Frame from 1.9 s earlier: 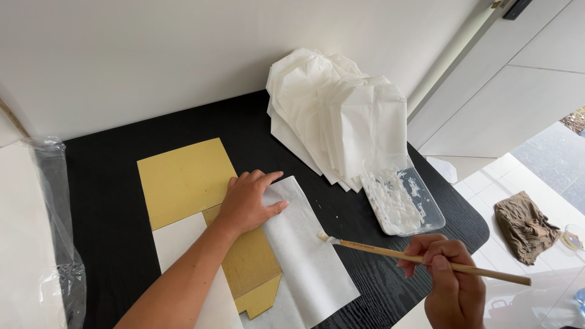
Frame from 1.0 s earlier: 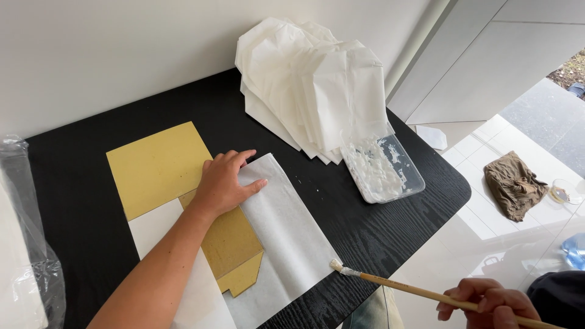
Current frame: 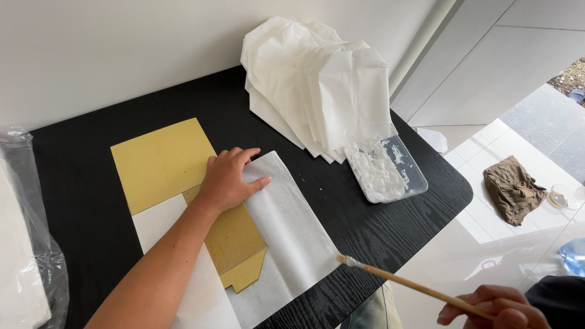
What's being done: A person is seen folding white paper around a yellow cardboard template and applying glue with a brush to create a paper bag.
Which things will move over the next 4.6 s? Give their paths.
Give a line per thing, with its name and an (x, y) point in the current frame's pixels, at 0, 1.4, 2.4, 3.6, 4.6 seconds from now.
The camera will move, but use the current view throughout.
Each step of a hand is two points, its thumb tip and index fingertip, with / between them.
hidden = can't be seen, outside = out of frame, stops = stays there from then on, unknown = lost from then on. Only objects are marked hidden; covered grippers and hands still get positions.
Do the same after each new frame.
wooden glue brush: (434, 294) (458, 297) (434, 275) (443, 262) (386, 210)
right hand: (519, 313)/(490, 310) (557, 319)/(522, 307) (449, 270)/(431, 271) (453, 248)/(436, 261) (391, 200)/(378, 209)

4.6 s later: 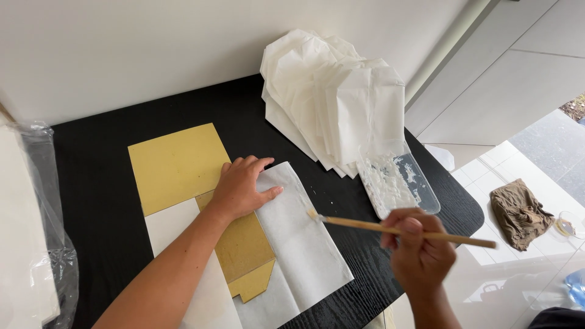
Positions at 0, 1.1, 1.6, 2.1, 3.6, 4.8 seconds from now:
wooden glue brush: (402, 232) (412, 239) (426, 248) (416, 237) (370, 201) (396, 241)
left hand: (281, 189)/(272, 162) (281, 188)/(271, 164) (281, 188)/(271, 167) (282, 188)/(268, 170) (276, 180)/(279, 168) (276, 182)/(281, 178)
right hand: (409, 222)/(394, 230) (420, 232)/(404, 235) (442, 240)/(419, 244) (425, 228)/(407, 235) (385, 191)/(370, 199) (406, 230)/(393, 239)

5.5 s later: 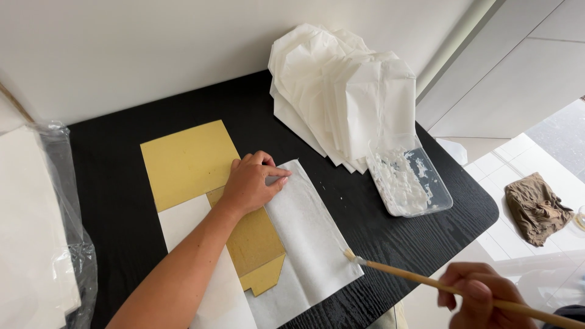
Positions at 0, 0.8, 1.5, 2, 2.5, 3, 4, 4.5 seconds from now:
wooden glue brush: (448, 289) (456, 237) (433, 219) stops
white paper sheet: (287, 253) (287, 253) (292, 247) (291, 248) (289, 247) (284, 235) (237, 262) (230, 261)
left hand: (285, 178)/(290, 174) (276, 173)/(281, 176) (271, 164)/(275, 170) (256, 122)/(269, 115) (203, 277)/(183, 239) (232, 289)/(188, 231) (244, 289)/(179, 232) (241, 288)/(190, 236)
right hand: (477, 276)/(457, 290) (465, 248)/(452, 233) (335, 313)/(349, 269) (296, 294)/(309, 302) (332, 260)/(328, 239) (304, 179)/(275, 184) (229, 234)/(218, 201) (219, 228)/(214, 195)

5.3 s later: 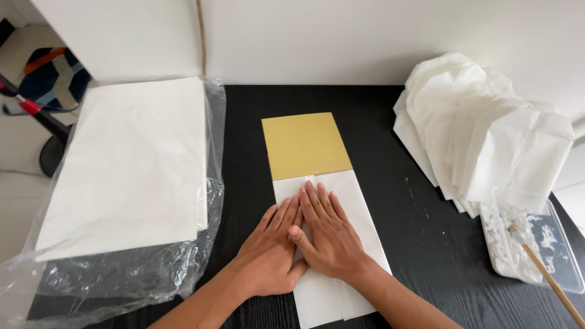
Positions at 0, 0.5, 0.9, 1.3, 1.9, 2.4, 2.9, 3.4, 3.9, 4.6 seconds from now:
white paper sheet: (327, 242) (333, 245) (333, 238) (331, 223) (330, 221) (329, 221) (328, 220) (328, 227) (329, 233) (323, 216)
yellow cardboard template: (312, 171) (312, 171) (316, 168) (328, 157) (327, 163) stops
left hand: (311, 255)/(308, 204) (319, 273)/(309, 210) (316, 266)/(309, 209) (299, 246)/(326, 222) (315, 253)/(324, 231) (325, 267)/(326, 227) (330, 280)/(324, 226) (316, 266)/(318, 224) (299, 252)/(300, 220) (326, 290)/(297, 204)
right hand: (290, 229)/(301, 190) (292, 283)/(320, 219) (292, 301)/(323, 234) (338, 268)/(344, 227) (314, 217)/(313, 188) (303, 194)/(307, 163) (332, 244)/(340, 201) (338, 311)/(353, 251) (368, 258)/(362, 230) (352, 277)/(344, 205)

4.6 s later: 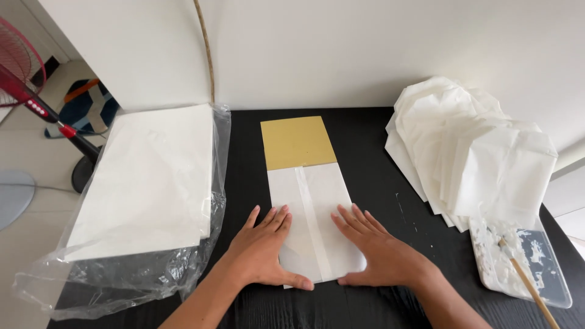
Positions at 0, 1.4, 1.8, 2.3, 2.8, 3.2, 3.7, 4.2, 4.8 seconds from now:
left hand: (312, 290)/(290, 212) (312, 241)/(317, 230) (307, 231)/(308, 239) (306, 229)/(300, 209) (292, 223)/(294, 226) (297, 245)/(304, 224) (320, 275)/(304, 222) (325, 278)/(303, 222) (327, 296)/(305, 221)
right hand: (340, 281)/(333, 214) (340, 260)/(336, 222) (335, 239)/(327, 232) (329, 227)/(327, 216) (329, 247)/(329, 209) (330, 253)/(320, 222) (315, 254)/(314, 215) (308, 248)/(310, 211) (307, 243)/(309, 210)

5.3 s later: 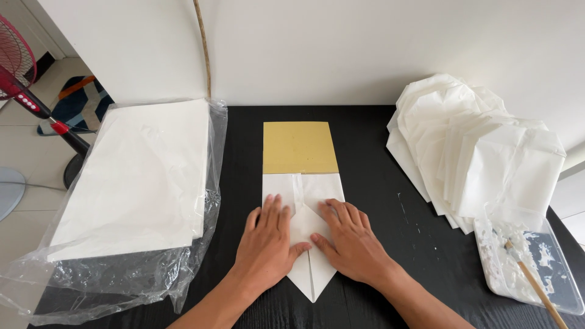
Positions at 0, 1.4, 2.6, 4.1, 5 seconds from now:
left hand: (310, 243)/(287, 207) (288, 243)/(302, 237) (296, 238)/(299, 240) (296, 243)/(304, 234) (287, 234)/(280, 232)
right hand: (314, 235)/(319, 206) (327, 240)/(319, 242) (319, 253)/(322, 231) (320, 238)/(317, 235) outside

